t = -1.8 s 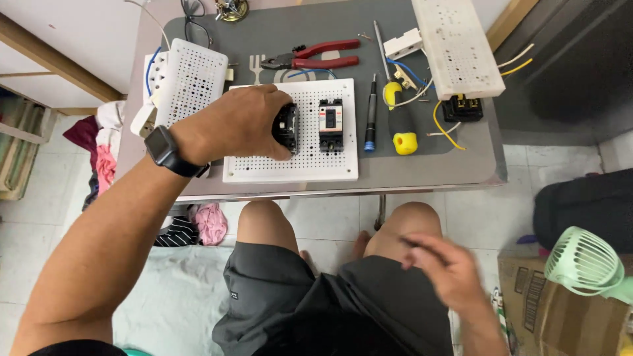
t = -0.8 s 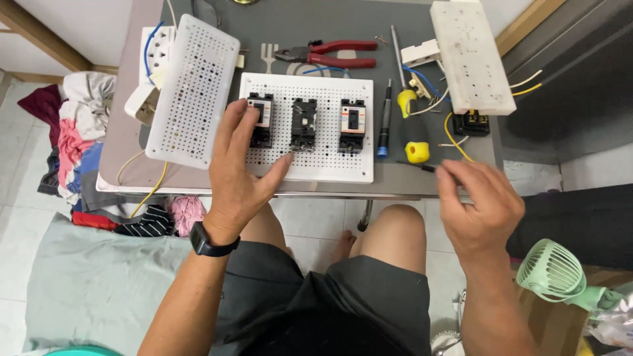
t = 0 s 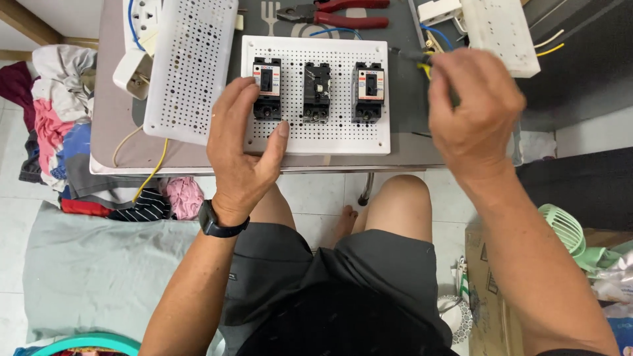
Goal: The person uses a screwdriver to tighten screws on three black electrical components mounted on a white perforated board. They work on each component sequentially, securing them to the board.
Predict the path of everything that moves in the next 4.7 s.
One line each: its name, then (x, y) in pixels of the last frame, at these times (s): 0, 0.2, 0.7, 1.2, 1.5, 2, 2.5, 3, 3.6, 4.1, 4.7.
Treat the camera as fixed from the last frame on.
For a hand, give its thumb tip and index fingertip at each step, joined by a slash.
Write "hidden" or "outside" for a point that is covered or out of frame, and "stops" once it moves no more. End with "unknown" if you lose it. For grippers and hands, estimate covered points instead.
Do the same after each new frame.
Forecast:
white perforated board with three black breakers: (315, 95) (318, 99) (318, 99) (318, 99) (318, 99) (318, 99) (318, 99) (318, 101) (322, 110) (325, 100) (318, 89)
black screwdriver with blue cap: (427, 58) (479, 21) (519, 57) (435, 97) (420, 100) (411, 100) (401, 100) (404, 88) (450, 57) (467, 79) (383, 104)
left hand: (281, 121)/(255, 89) (317, 177)/(303, 157) (442, 351)/(430, 334) (442, 334)/(432, 312) (444, 335)/(415, 313) (438, 330)/(423, 314) (431, 291)/(418, 285) (321, 134)/(335, 57) (341, 130)/(309, 101) (332, 166)/(317, 117) (341, 154)/(323, 114)
right hand: (445, 64)/(435, 60) (527, 25)/(524, 18) (571, 51)/(597, 37) (470, 76)/(474, 70) (441, 78)/(444, 74) (433, 70)/(435, 68) (415, 71)/(420, 65) (422, 50)/(426, 48) (484, 34)/outside (524, 31)/(495, 29) (408, 59)/(377, 31)

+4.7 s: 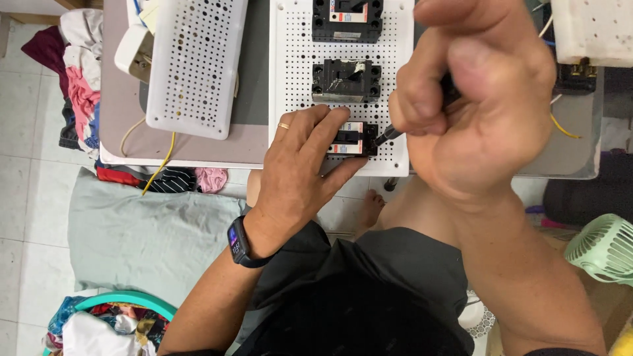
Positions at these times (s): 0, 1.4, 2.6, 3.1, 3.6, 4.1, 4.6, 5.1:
white perforated board with three black breakers: (341, 81) (333, 99) (338, 100) (338, 100) (342, 101) stops
black screwdriver with blue cap: (420, 114) (390, 132) (399, 122) (392, 120) (399, 125) (398, 121) (402, 125) (388, 127)
right hand: (464, 58)/(423, 15) (374, 113)/(387, 109) (405, 122)/(372, 84) (393, 118)/(377, 99) (378, 104)/(378, 109) (360, 104)/(376, 90) (411, 115)/(360, 74) (357, 117)/(360, 85)

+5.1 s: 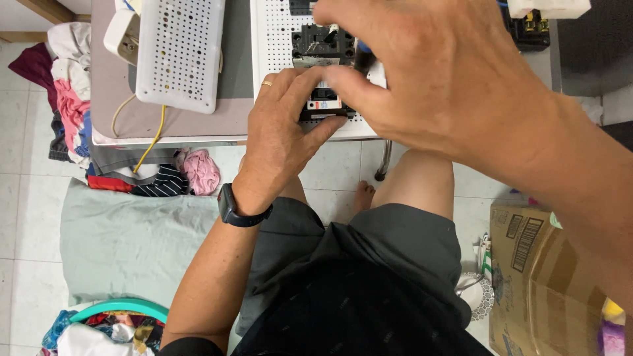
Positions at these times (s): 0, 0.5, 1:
black screwdriver with blue cap: (362, 59) (368, 55) (376, 52)
left hand: (340, 117)/(326, 76) (321, 119)/(305, 77) (285, 176)/(276, 182)
right hand: (334, 52)/(333, 20) (370, 54)/(337, 24) (352, 30)/(356, 36)

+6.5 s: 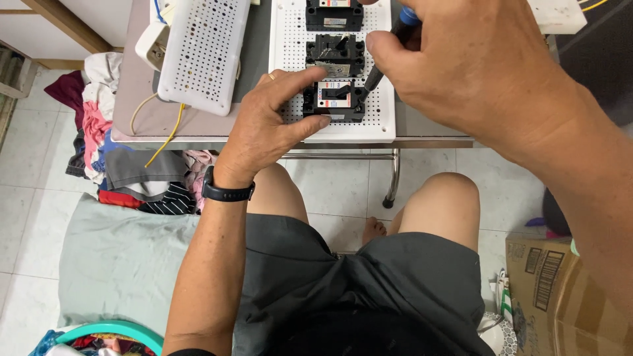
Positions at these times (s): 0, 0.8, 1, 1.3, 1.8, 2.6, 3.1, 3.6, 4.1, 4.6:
black screwdriver with blue cap: (386, 57) (388, 63) (391, 58) (388, 64) (382, 59) (382, 57) (383, 59) (388, 57) (397, 48) (387, 59)
right hand: (395, 26)/(418, 31) (396, 35)/(404, 22) (407, 35)/(444, 41) (399, 40)/(379, 16) (399, 44)/(369, 17) (389, 43)/(348, 8) (390, 45)/(349, 9) (393, 43)/(396, 45) (407, 29)/(416, 43) (392, 42)/(358, 6)

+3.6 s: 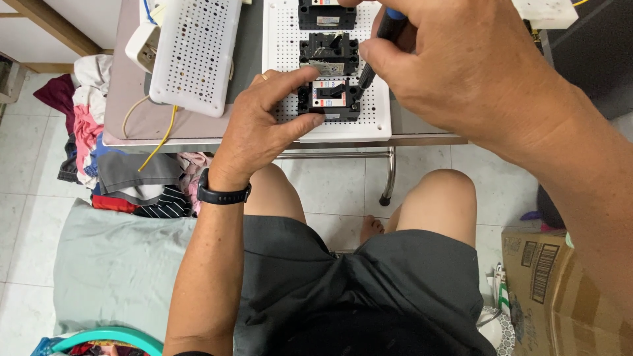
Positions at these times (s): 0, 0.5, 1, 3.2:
black screwdriver with blue cap: (378, 52) (387, 43) (377, 54) (457, 31)
left hand: (320, 118)/(316, 73) (320, 117)/(316, 73) (319, 117)/(316, 73) (332, 27)/outside
right hand: (383, 37)/(386, 40) (396, 24)/(405, 37) (382, 37)/(347, 0) outside/(501, 5)

